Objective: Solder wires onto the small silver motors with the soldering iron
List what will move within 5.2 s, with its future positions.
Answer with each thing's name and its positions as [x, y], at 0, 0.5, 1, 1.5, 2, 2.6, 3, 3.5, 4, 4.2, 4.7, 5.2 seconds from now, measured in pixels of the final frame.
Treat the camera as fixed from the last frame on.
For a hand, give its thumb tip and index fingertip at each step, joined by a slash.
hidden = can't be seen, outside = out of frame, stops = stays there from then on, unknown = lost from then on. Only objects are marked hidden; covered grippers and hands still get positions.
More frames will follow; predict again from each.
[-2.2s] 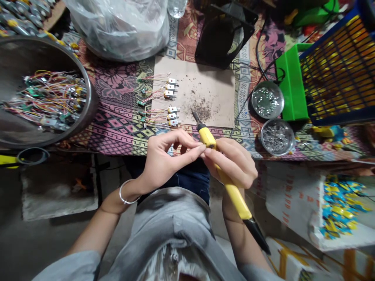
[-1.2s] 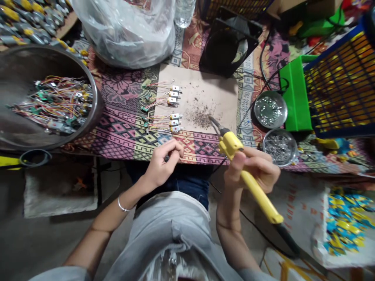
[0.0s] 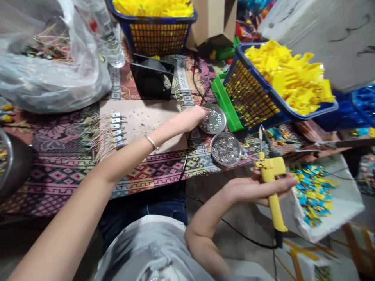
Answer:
yellow soldering iron: [271, 178] [278, 198] [279, 194] [281, 198] [278, 195] [262, 181] [277, 199] [288, 211] [287, 208] [289, 208] [273, 190] [257, 176]
pinch of small shiny metal discs: hidden hidden hidden [221, 121] [220, 120] [180, 124] stops
pinch of small metal contact clips: hidden hidden hidden hidden hidden hidden hidden hidden [233, 147] [230, 144] [183, 137] [182, 136]
left hand: [198, 119]/[206, 122] [213, 114]/[222, 112] [221, 125]/[225, 123] [222, 120]/[225, 119] [218, 120]/[220, 119] [177, 123]/[183, 125] [221, 150]/[229, 153] [223, 156]/[231, 156] [234, 151]/[235, 150] [230, 149]/[231, 147] [183, 139]/[185, 136] [177, 139]/[183, 131]
right hand: [295, 184]/[287, 176] [292, 200]/[291, 195] [289, 199]/[288, 189] [302, 203]/[291, 195] [299, 201]/[288, 193] [282, 187]/[271, 178] [293, 203]/[283, 206] [305, 217]/[294, 218] [303, 213]/[293, 213] [300, 212]/[297, 215] [284, 192]/[281, 195] [265, 178]/[266, 183]

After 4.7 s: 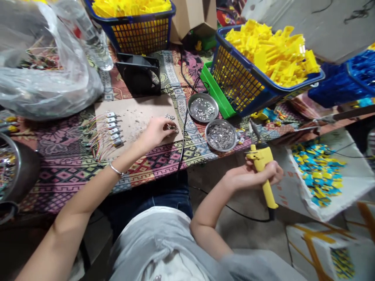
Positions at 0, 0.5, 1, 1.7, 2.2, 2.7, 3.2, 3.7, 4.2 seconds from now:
yellow soldering iron: [264, 165] [246, 154] [238, 148] [238, 150] [243, 154] [230, 148] stops
left hand: [174, 131]/[176, 128] [168, 132]/[173, 124] [164, 113]/[169, 114] [165, 111]/[167, 115] unknown
right hand: [273, 165]/[272, 169] [253, 154]/[255, 158] [244, 149]/[246, 154] [247, 152]/[248, 155] [251, 151]/[250, 157] [239, 146]/[238, 149] [236, 146]/[236, 150] stops

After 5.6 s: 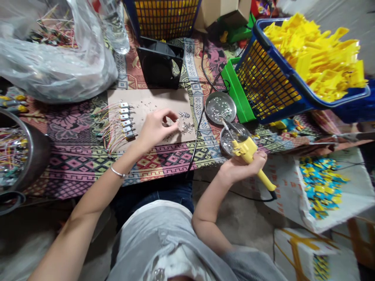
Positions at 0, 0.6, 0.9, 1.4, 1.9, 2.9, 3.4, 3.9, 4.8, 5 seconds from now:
yellow soldering iron: [249, 155] [243, 152] [242, 151] [246, 152] [198, 147] [205, 149] stops
small silver motor with wires: [131, 136] [131, 136] [131, 136] [131, 136] [139, 138] [139, 135] [140, 134] [115, 139] [130, 132] [129, 131]
left hand: [175, 124]/[178, 121] [171, 137]/[172, 135] [170, 131]/[171, 127] [167, 126]/[172, 121] [131, 151]/[135, 144] [115, 152]/[112, 141] [109, 144]/[112, 138] [105, 139]/[111, 136] [150, 140]/[159, 139] [160, 143]/[160, 140]
right hand: [260, 155]/[256, 163] [252, 152]/[249, 159] [250, 151]/[249, 159] [255, 154]/[250, 161] [205, 145]/[205, 144] [213, 146]/[213, 147] [211, 144]/[212, 146] stops

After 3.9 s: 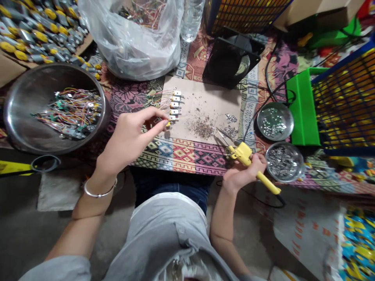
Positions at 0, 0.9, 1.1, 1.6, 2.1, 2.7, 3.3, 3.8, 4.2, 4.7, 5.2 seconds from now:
yellow soldering iron: [247, 158] [248, 159] [248, 159] [248, 160] [248, 163] [243, 164] [243, 165] [240, 170] stops
small silver motor with wires: [168, 124] [174, 120] [174, 119] hidden hidden [176, 124] stops
left hand: [164, 122]/[168, 120] [191, 133]/[199, 134] [200, 139]/[200, 136] [201, 130]/[206, 131] [205, 131]/[208, 132] [203, 130]/[206, 134] [205, 131]/[207, 132] [205, 132]/[205, 135] [205, 132]/[205, 136] stops
right hand: [258, 156]/[256, 158] [259, 158]/[257, 159] [259, 157]/[257, 159] [260, 158]/[256, 158] [266, 164]/[254, 160] [259, 164]/[249, 164] [259, 166]/[250, 171] [256, 174]/[247, 171] [254, 173]/[247, 172] [254, 172]/[247, 172] [249, 170]/[244, 173]

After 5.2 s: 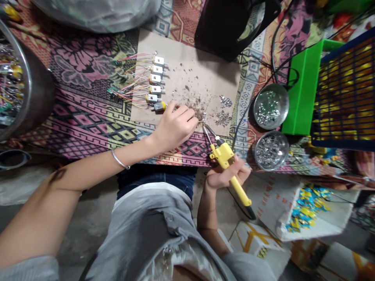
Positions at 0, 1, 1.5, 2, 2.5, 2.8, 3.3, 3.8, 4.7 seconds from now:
yellow soldering iron: [227, 162] [232, 164] [234, 163] [235, 163] [235, 162] [236, 161] [240, 160] [242, 158] [240, 156]
left hand: [195, 120]/[193, 126] [196, 120]/[195, 126] [197, 120]/[195, 127] [197, 116]/[194, 119] [183, 106]/[184, 101] [192, 109]/[189, 112] [186, 112]/[187, 107] [191, 107]/[190, 106] [189, 106]/[189, 106]
right hand: [240, 164]/[233, 165] [248, 169]/[238, 165] [250, 169]/[241, 164] [253, 170]/[242, 164] [256, 169]/[243, 163] [255, 168]/[243, 162] [258, 166]/[248, 160] [261, 163]/[249, 156] [258, 161]/[247, 155]

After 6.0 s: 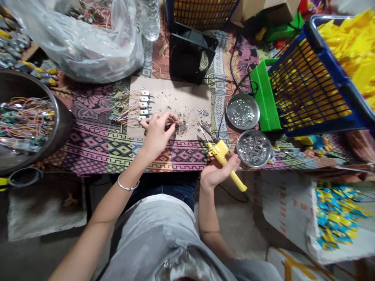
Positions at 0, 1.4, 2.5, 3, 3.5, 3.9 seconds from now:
yellow soldering iron: [223, 156] [224, 155] [225, 157] [224, 156] [218, 155] [216, 153]
left hand: [173, 124]/[177, 122] [166, 124]/[168, 124] [170, 129]/[168, 131] [172, 129]/[173, 130] [177, 121]/[177, 125] [179, 122]/[180, 125]
right hand: [237, 155]/[231, 155] [237, 152]/[231, 152] [237, 155]/[233, 155] [235, 155]/[229, 156] [228, 152]/[226, 154] [225, 149]/[221, 162]

